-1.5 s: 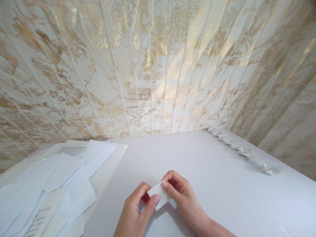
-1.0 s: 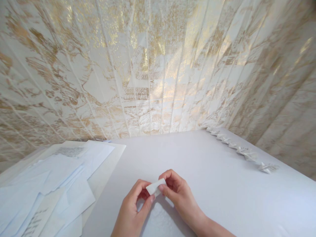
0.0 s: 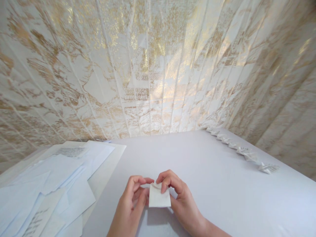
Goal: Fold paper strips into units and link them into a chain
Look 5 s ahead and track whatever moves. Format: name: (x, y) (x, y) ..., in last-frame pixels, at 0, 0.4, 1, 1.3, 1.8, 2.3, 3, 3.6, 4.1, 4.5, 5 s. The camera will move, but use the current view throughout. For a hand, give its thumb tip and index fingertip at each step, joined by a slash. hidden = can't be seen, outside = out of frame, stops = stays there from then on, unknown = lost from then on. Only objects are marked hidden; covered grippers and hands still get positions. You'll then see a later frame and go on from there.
small folded white paper: (159, 196) (155, 201) (154, 192) (155, 197) (158, 194) (158, 205) (155, 203) (155, 207) (158, 199) (154, 200) (155, 202)
left hand: (147, 187)/(147, 186) (153, 187)/(156, 194) (158, 195)/(156, 189) (152, 189)/(155, 195) (149, 194)/(155, 197) (140, 209)/(157, 196) (144, 209)/(150, 206) (143, 214)/(152, 203) (140, 220)/(151, 205) (145, 204)/(150, 206) (145, 197)/(145, 204)
right hand: (159, 191)/(164, 197) (164, 196)/(157, 210) (156, 190)/(160, 195) (156, 188)/(160, 200) (164, 190)/(161, 195) (168, 203)/(159, 199) (163, 204)/(160, 208) (160, 199)/(152, 189) (167, 195)/(159, 188) (163, 201)/(158, 206) (164, 191)/(164, 196)

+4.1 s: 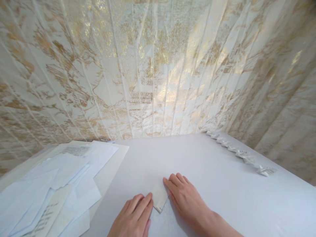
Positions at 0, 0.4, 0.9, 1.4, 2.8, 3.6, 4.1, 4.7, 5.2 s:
left hand: (143, 216)/(153, 202) (148, 201)/(153, 204) (148, 195)/(148, 201) (146, 194)/(149, 197) (146, 200)/(149, 199) (148, 196)/(148, 200) (146, 194)/(148, 199) (145, 194)/(156, 189) (145, 194)/(158, 187)
right hand: (169, 193)/(161, 187) (165, 199)/(161, 203) (166, 190)/(166, 194) (165, 188)/(166, 192) (161, 191)/(163, 196) (161, 191)/(162, 195) (161, 190)/(162, 194) (162, 192)/(157, 196) (179, 194)/(168, 193)

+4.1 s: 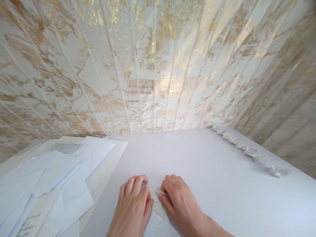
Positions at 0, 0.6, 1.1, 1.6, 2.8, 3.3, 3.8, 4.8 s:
small folded white paper: (157, 203) (157, 204) (161, 203) (160, 203) (168, 214) (167, 204) (165, 204) (167, 204)
left hand: (146, 199)/(149, 204) (145, 198)/(157, 192) (145, 198)/(160, 190) (146, 206)/(161, 193) (152, 225)/(161, 220) (155, 203)/(156, 212) (152, 208)/(162, 203) (154, 205)/(166, 201)
right hand: (163, 193)/(164, 198) (164, 197)/(159, 201) (184, 199)/(171, 197) (167, 216)/(162, 197) (178, 214)/(173, 218) (175, 202)/(178, 210) (172, 200)/(176, 204) (181, 203)/(177, 205)

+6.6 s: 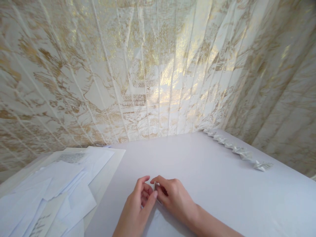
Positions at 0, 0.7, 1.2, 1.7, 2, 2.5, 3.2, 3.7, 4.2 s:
small folded white paper: (156, 188) (154, 200) (156, 205) (155, 199) (155, 203) (154, 202) (156, 203) stops
left hand: (155, 189)/(152, 181) (145, 204)/(150, 201) (148, 206)/(153, 208) (150, 201)/(152, 208) (150, 200)/(148, 206) (148, 196)/(149, 202) (148, 200)/(150, 201) (149, 201)/(151, 207) (151, 197)/(153, 197)
right hand: (159, 188)/(151, 186) (161, 196)/(151, 200) (160, 205)/(155, 197) (162, 203)/(158, 205) (161, 195)/(160, 198) (162, 194)/(160, 197) (162, 198)/(160, 197) (161, 201)/(159, 205) (161, 198)/(161, 199)

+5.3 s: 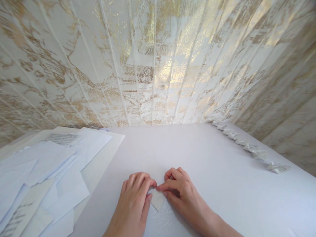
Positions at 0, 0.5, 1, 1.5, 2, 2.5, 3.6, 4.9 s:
small folded white paper: (157, 199) (157, 200) (161, 206) (160, 193) (160, 196) (158, 191) (158, 188) (153, 187)
left hand: (149, 194)/(157, 190) (147, 195)/(160, 187) (152, 209)/(160, 206) (149, 193)/(154, 195) (147, 200)/(153, 203) (152, 192)/(153, 199) (148, 187)/(152, 192) (146, 182)/(149, 189)
right hand: (167, 191)/(154, 191) (177, 206)/(160, 193) (172, 213)/(162, 198) (164, 190)/(162, 199) (169, 196)/(163, 200) (163, 189)/(163, 194) (165, 185)/(166, 191) (162, 194)/(153, 195)

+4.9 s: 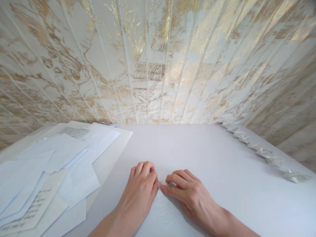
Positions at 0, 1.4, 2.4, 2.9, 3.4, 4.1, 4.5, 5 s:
small folded white paper: (160, 185) (162, 183) (161, 191) (161, 195) (161, 198) (161, 185) (163, 189) (161, 196)
left hand: (153, 180)/(155, 187) (137, 208)/(158, 185) (153, 191)/(155, 192) (155, 195)/(156, 200) (155, 191)/(156, 199) (151, 182)/(153, 185) (153, 188)/(153, 196) (155, 196)/(161, 190)
right hand: (169, 193)/(160, 193) (181, 187)/(163, 189) (165, 196)/(160, 187) (167, 196)/(164, 197) (165, 192)/(164, 197) (171, 185)/(170, 190) (169, 187)/(169, 194) (166, 194)/(166, 201)

